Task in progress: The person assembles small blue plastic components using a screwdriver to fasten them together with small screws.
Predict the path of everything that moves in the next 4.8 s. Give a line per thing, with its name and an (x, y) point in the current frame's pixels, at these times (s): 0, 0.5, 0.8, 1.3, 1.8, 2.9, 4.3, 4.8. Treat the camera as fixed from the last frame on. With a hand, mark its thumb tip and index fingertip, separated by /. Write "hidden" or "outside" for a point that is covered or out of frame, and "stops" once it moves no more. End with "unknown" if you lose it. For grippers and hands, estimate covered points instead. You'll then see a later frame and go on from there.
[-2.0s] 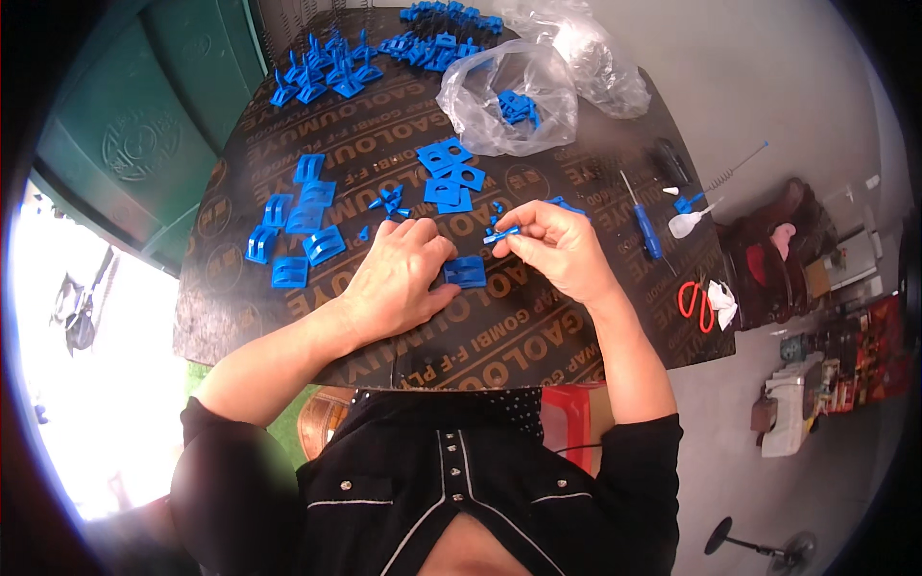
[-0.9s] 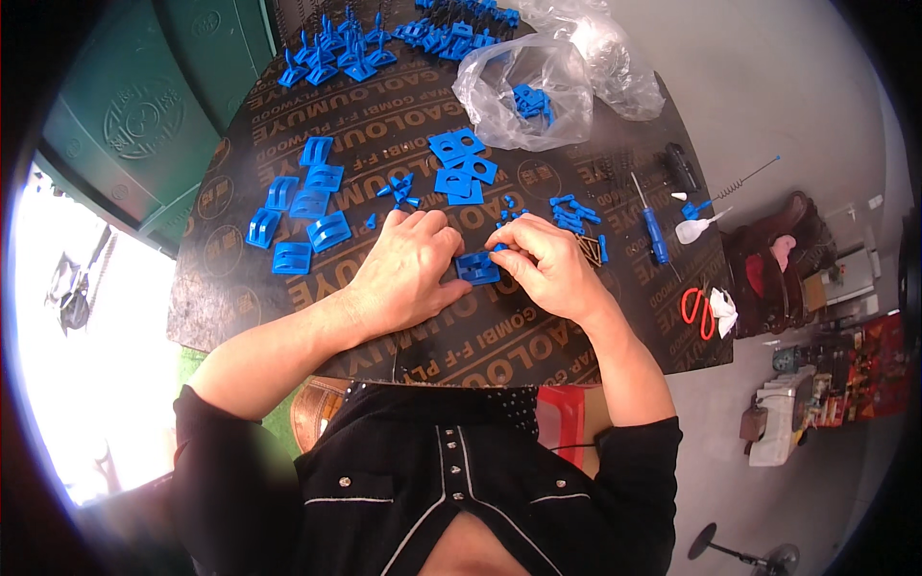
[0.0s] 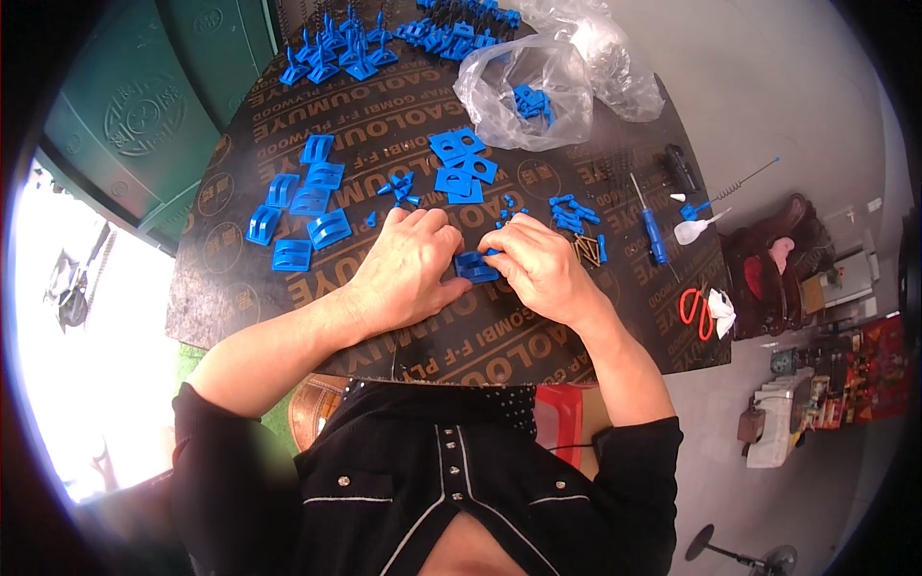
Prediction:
blue plastic base bracket: (475, 266) (473, 268) (473, 266) (479, 258) (473, 260) (481, 265) (490, 266) (495, 268)
small blue plastic peg: (486, 255) (480, 258) (479, 258) (497, 236) (487, 238) (493, 245) (504, 248) (509, 249)
left hand: (456, 283)/(453, 254) (457, 283)/(453, 254) (456, 281)/(452, 253) (458, 276)/(457, 243) (453, 275)/(463, 243) (484, 282)/(486, 255) (492, 280)/(483, 253) (491, 290)/(486, 257)
right hand: (494, 260)/(491, 249) (486, 264)/(483, 251) (486, 262)/(481, 251) (495, 239)/(490, 237) (488, 240)/(483, 240) (503, 234)/(487, 228) (511, 235)/(511, 233) (517, 237)/(516, 232)

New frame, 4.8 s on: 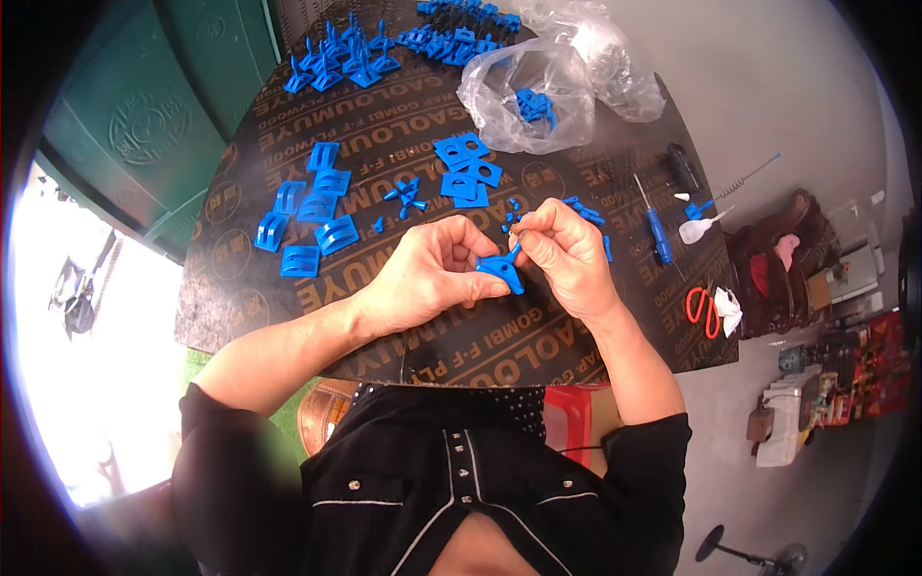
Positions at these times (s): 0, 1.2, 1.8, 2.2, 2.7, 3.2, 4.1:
small blue plastic peg: (514, 252) (515, 245) (515, 246) (509, 257) (497, 268) (506, 272) (509, 276)
left hand: (497, 292)/(492, 260) (500, 286)/(490, 251) (503, 282)/(491, 252) (500, 293)/(488, 257) (474, 296)/(477, 259) (479, 303)/(473, 268) (488, 302)/(478, 266)
right hand: (522, 239)/(521, 235) (527, 227)/(516, 228) (526, 226)/(518, 230) (513, 247)/(513, 244) (508, 271)/(509, 262) (518, 276)/(518, 268) (521, 281)/(524, 277)

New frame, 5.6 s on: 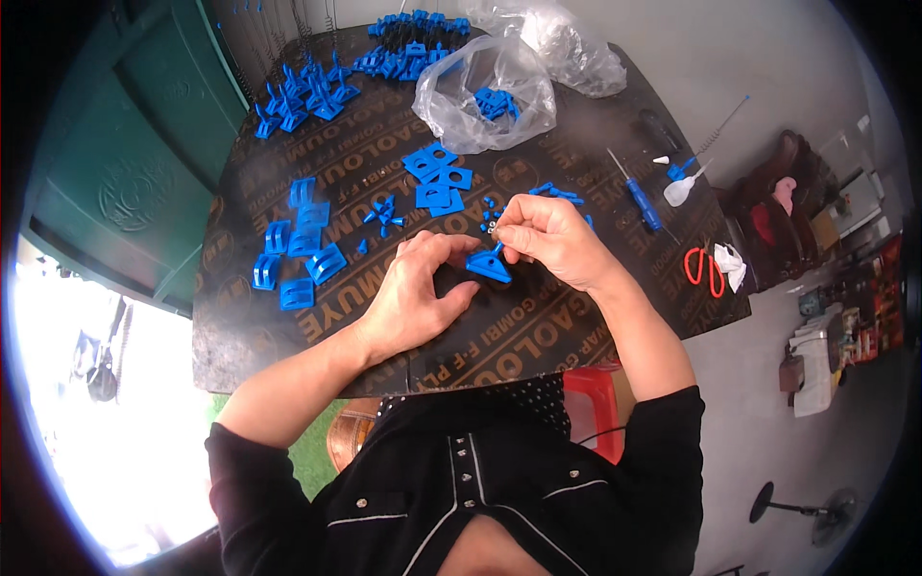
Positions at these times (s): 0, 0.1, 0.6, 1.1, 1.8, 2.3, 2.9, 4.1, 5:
blue plastic base bracket: (487, 265) (488, 265) (492, 278) (490, 279) (486, 265) (458, 220) (425, 185) (420, 184) (436, 197)
small blue plastic peg: (498, 248) (498, 247) (495, 263) (491, 264) (488, 241) (450, 196) (415, 157) (405, 158) (424, 169)
left hand: (471, 292)/(474, 244) (468, 292)/(472, 246) (482, 304)/(483, 266) (480, 298)/(482, 271) (476, 281)/(481, 257) (451, 239)/(441, 208) (416, 205)/(397, 184) (409, 201)/(392, 190) (424, 206)/(408, 196)
right hand: (499, 233)/(502, 240) (499, 233)/(501, 240) (493, 249)/(493, 249) (487, 249)/(488, 248) (492, 231)/(479, 224) (515, 205)/(496, 206) (533, 187)/(517, 190) (599, 236)/(593, 232) (598, 254)/(605, 251)

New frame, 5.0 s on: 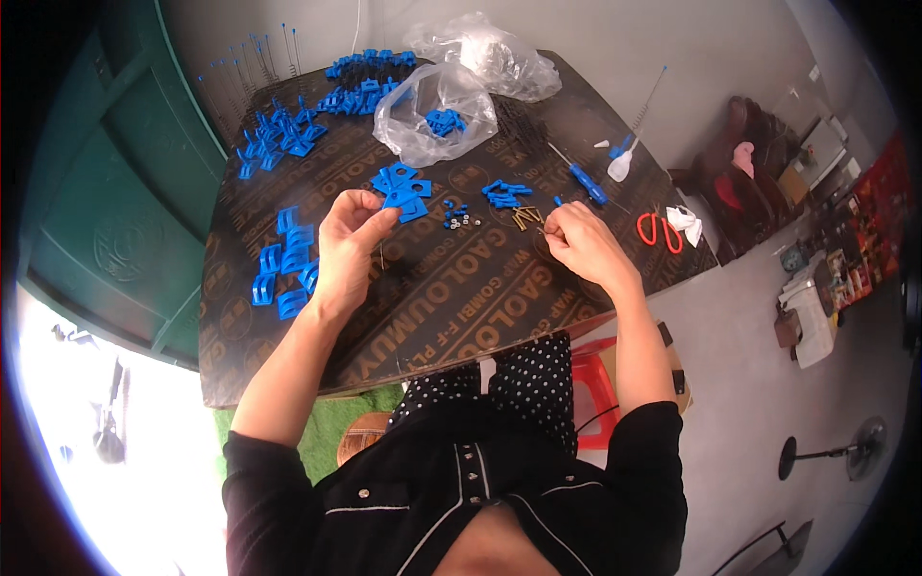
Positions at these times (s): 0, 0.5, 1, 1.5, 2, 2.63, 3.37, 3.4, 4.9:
blue plastic base bracket: (402, 203) (411, 210) (413, 214) (420, 219) (427, 230) (427, 226) (459, 253) (459, 252) (452, 240)
small blue plastic peg: (389, 181) (405, 191) (405, 194) (410, 201) (421, 211) (421, 208) (472, 228) (472, 227) hidden
brass screw: (542, 230) (490, 252) (443, 249) (439, 237) (434, 232) (450, 233) (460, 231) (460, 230) (464, 223)
left hand: (393, 212)/(379, 206) (407, 227)/(394, 218) (411, 230)/(395, 219) (416, 239)/(398, 225) (426, 251)/(406, 231) (422, 244)/(407, 231) (446, 265)/(443, 244) (448, 264)/(445, 244) (451, 263)/(441, 265)
right hand: (554, 234)/(559, 230) (497, 260)/(501, 251) (449, 265)/(450, 252) (449, 249)/(451, 242) (442, 242)/(450, 240) (456, 242)/(464, 240) (483, 225)/(476, 229) (483, 226)/(476, 230) (474, 236)/(478, 237)

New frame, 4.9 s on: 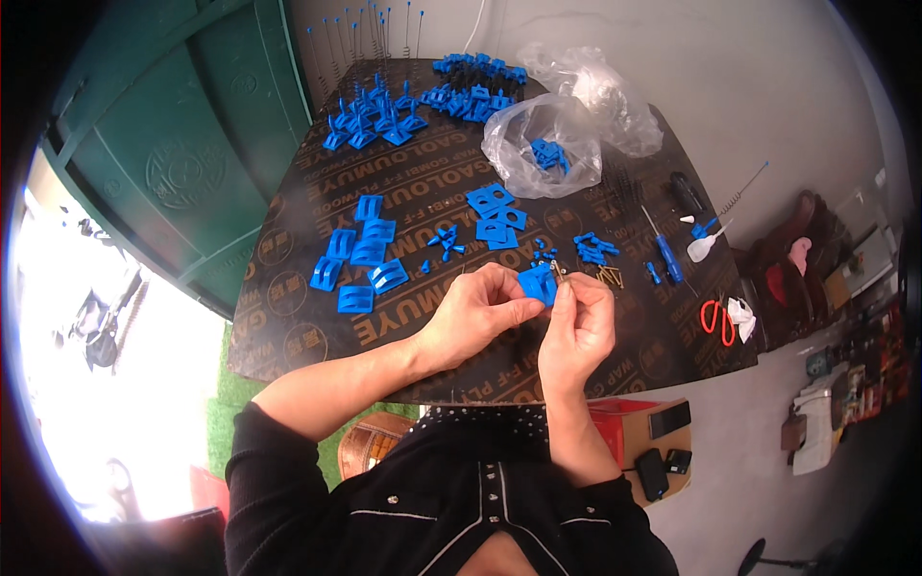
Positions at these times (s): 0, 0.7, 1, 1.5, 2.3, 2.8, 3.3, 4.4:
blue plastic base bracket: (539, 284) (532, 271) (528, 266) (535, 288) (540, 291) (532, 283) (528, 274) (500, 242)
small blue plastic peg: hidden hidden (517, 247) (514, 271) (523, 285) hidden hidden hidden
brass screw: (558, 272) (550, 281) (554, 281) (553, 302) (550, 301) (549, 292) (538, 289) (509, 250)
left hand: (532, 307)/(520, 304) (517, 282)/(518, 290) (506, 269)/(516, 286) (513, 290)/(527, 305) (520, 297)/(521, 309) (519, 299)/(522, 304) (513, 289)/(523, 245) (483, 249)/(491, 221)
right hand: (564, 288)/(568, 290) (555, 294)/(556, 293) (562, 297)/(564, 296) (558, 314)/(566, 312) (555, 305)/(561, 308) (560, 295)/(549, 298) (545, 293)/(544, 301) (517, 254)/(519, 251)

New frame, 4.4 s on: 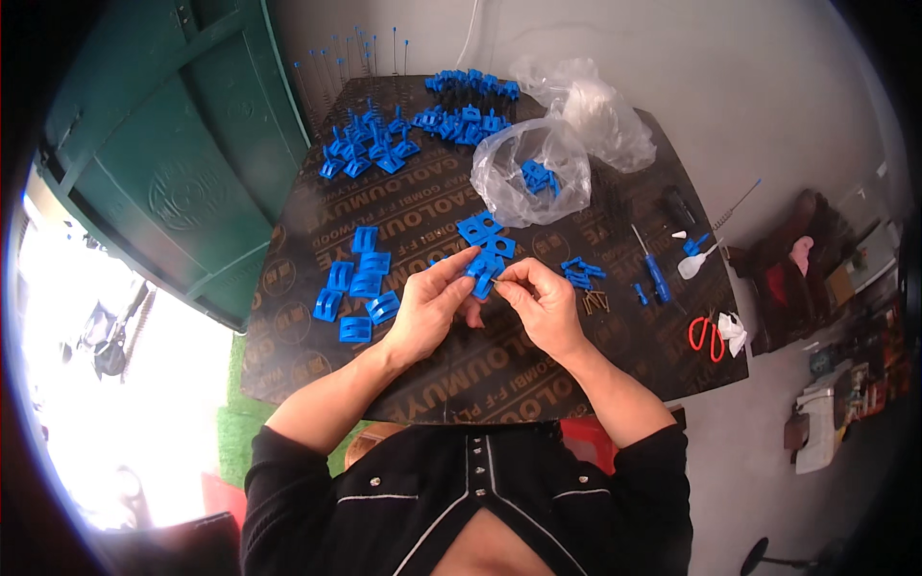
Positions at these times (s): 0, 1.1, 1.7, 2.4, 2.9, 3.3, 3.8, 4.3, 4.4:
blue plastic base bracket: (486, 272) (478, 283) (490, 302) (491, 305) (482, 287) stops
left hand: (469, 281)/(477, 251) (463, 283)/(474, 267) (482, 305)/(488, 284) (483, 307)/(490, 284) (469, 289)/(481, 268) (466, 284)/(479, 263) (469, 287)/(484, 268) stops
right hand: (501, 284)/(503, 281) (499, 292)/(504, 288) (500, 294)/(510, 293) (504, 290)/(511, 292) (507, 291)/(517, 289) (506, 295)/(515, 298) stops

